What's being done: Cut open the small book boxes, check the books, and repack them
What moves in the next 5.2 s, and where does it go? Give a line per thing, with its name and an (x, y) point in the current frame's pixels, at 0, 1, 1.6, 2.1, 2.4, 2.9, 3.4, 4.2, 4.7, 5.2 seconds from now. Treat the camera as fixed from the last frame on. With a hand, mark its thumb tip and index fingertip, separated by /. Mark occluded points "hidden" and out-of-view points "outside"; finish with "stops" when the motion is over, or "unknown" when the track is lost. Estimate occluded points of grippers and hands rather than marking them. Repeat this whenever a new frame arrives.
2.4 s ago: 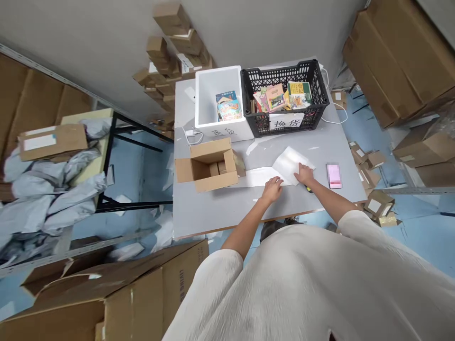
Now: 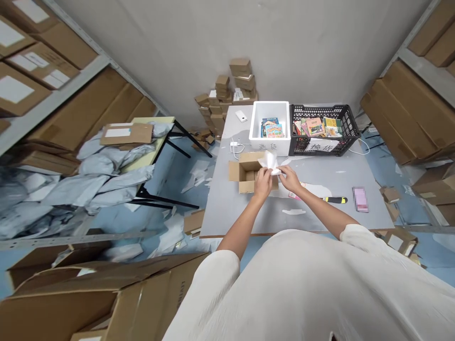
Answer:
white wrapping sleeve: (271, 164) (254, 173) stops
small yellow and pink book: (292, 194) (292, 194) (298, 188) (299, 188) (301, 190) (305, 187) (302, 191) (305, 193) (298, 192) (299, 194)
left hand: (270, 176)/(274, 171) (257, 182)/(261, 174) (293, 191)/(299, 187) (293, 201)/(295, 194) (297, 204)/(297, 198) (301, 194)/(299, 191) (299, 203)/(299, 198) (305, 205)/(306, 199) (292, 199)/(292, 195) (296, 205)/(296, 202)
right hand: (280, 173)/(274, 168) (269, 180)/(265, 178) (305, 190)/(300, 186) (301, 199)/(298, 195) (303, 198)/(302, 195) (305, 197)/(303, 195) (305, 201)/(304, 196) (308, 198)/(307, 197) (304, 203)/(301, 200) (303, 203)/(302, 201)

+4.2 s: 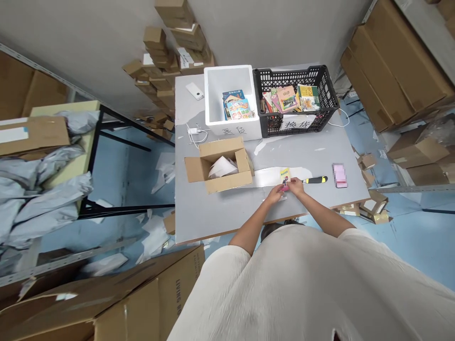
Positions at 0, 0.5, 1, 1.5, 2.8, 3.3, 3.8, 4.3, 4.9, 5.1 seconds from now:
small yellow and pink book: (284, 180) (277, 180) (277, 181) (276, 179) (285, 131) (291, 112) (290, 103) stops
left hand: (286, 191)/(286, 184) (272, 187)/(272, 182) (277, 193)/(277, 188) (277, 182)/(277, 184) (280, 146)/(280, 143) (287, 124)/(283, 124) (285, 133)/(281, 131) (265, 147)/(263, 145) (203, 179)/(188, 169) (207, 180)/(195, 169)
right hand: (288, 184)/(287, 182) (285, 189)/(282, 186) (284, 189)/(283, 187) (277, 191)/(276, 188) (291, 143)/(294, 143) (295, 123)/(298, 122) (293, 129)/(295, 129) (276, 148)/(277, 147) (253, 171)/(254, 168) (253, 171)/(254, 166)

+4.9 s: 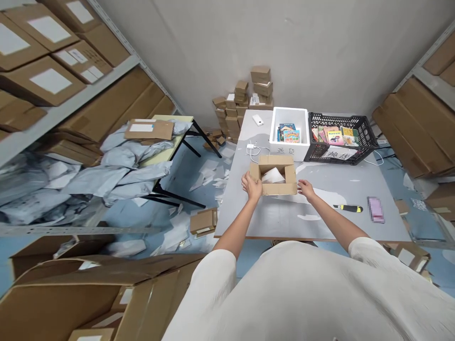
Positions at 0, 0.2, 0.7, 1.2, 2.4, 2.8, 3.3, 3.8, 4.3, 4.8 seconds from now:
white wrapping sleeve: (272, 175) (272, 176) (276, 171) (276, 172) (257, 189) (226, 200) (181, 213) hidden hidden hidden
opened small cardboard box: (275, 176) (275, 176) (279, 174) (279, 174) (260, 182) (241, 187) (213, 194) (221, 217) (228, 231) (228, 231)
left hand: (259, 182)/(251, 171) (263, 182)/(255, 173) (263, 180)/(258, 171) (262, 186)/(263, 183) (245, 215)/(246, 209) (215, 227)/(215, 221) (175, 243)/(173, 236) (176, 256)/(163, 245) (157, 295)/(140, 290) outside
right hand: (298, 184)/(298, 182) (298, 184)/(298, 180) (297, 183)/(297, 178) (293, 186)/(292, 182) (279, 205)/(278, 195) (248, 213)/(249, 203) (207, 222)/(208, 211) (203, 223)/(202, 216) (183, 249)/(179, 248) (106, 325)/(104, 323)

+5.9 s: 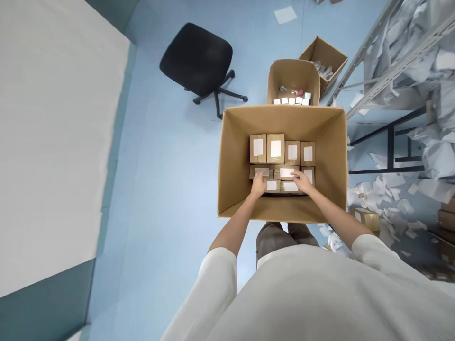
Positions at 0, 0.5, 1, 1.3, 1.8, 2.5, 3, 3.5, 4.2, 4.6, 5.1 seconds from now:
sealed small box with white label: (276, 148) (276, 148) (278, 149) (280, 149) (284, 155) (325, 159) (426, 238) outside (430, 335) outside outside
left hand: (264, 180)/(266, 172) (269, 172)/(270, 166) (276, 171)/(274, 162) (279, 170)/(275, 160) (280, 172)/(278, 163) (304, 186)/(311, 167) (384, 250)/(412, 244) (426, 339)/outside (409, 340)/(425, 340) (398, 302)/(414, 297) (328, 220)/(339, 210)
right hand: (293, 179)/(290, 176) (280, 173)/(279, 165) (281, 173)/(283, 162) (282, 167)/(285, 159) (287, 168)/(289, 161) (318, 188)/(331, 174) (398, 269)/(422, 261) outside outside (413, 321)/(420, 310) (346, 232)/(349, 219)

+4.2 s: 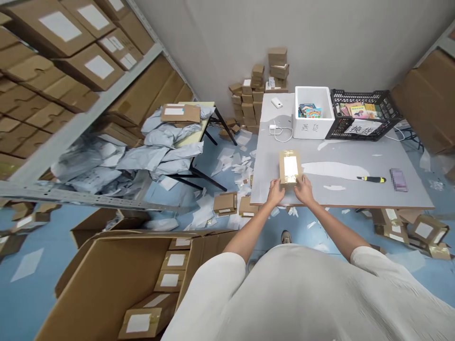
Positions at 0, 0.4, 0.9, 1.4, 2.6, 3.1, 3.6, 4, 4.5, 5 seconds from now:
sealed small box with white label: (140, 322) (140, 322) (140, 322) (140, 322) (140, 322) (144, 312) (107, 317) (64, 316) (148, 229) (247, 176)
left hand: (282, 190)/(282, 179) (252, 200)/(249, 189) (177, 266)/(170, 255) (141, 325)/(134, 319) (173, 317)/(161, 332) (167, 312)/(158, 320) (137, 325)/(124, 326) (107, 334)/(78, 334) (167, 261)/(145, 249) (248, 201)/(241, 188)
right hand: (294, 187)/(293, 178) (261, 193)/(257, 186) (182, 254)/(173, 250) (146, 307)/(138, 309) (173, 309)/(172, 306) unknown

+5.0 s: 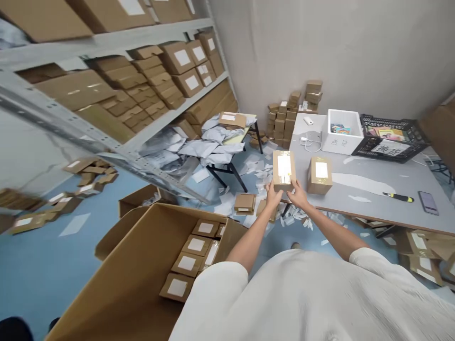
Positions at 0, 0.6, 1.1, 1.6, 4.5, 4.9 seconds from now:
sealed small box with white label: (284, 170) (307, 168) (312, 169) stops
narrow sealed box with long label: (211, 254) (211, 254) (211, 254) (211, 254) (188, 271) (176, 251)
left hand: (281, 191)/(276, 179) (304, 185)/(301, 177) (294, 188)/(291, 180) (231, 219)/(227, 213) (183, 289)/(175, 294) (162, 274)/(154, 271)
right hand: (288, 192)/(289, 180) (311, 188)/(311, 178) (298, 188)/(296, 181) (237, 215)/(231, 211) (190, 257)/(191, 254) (181, 243)/(179, 237)

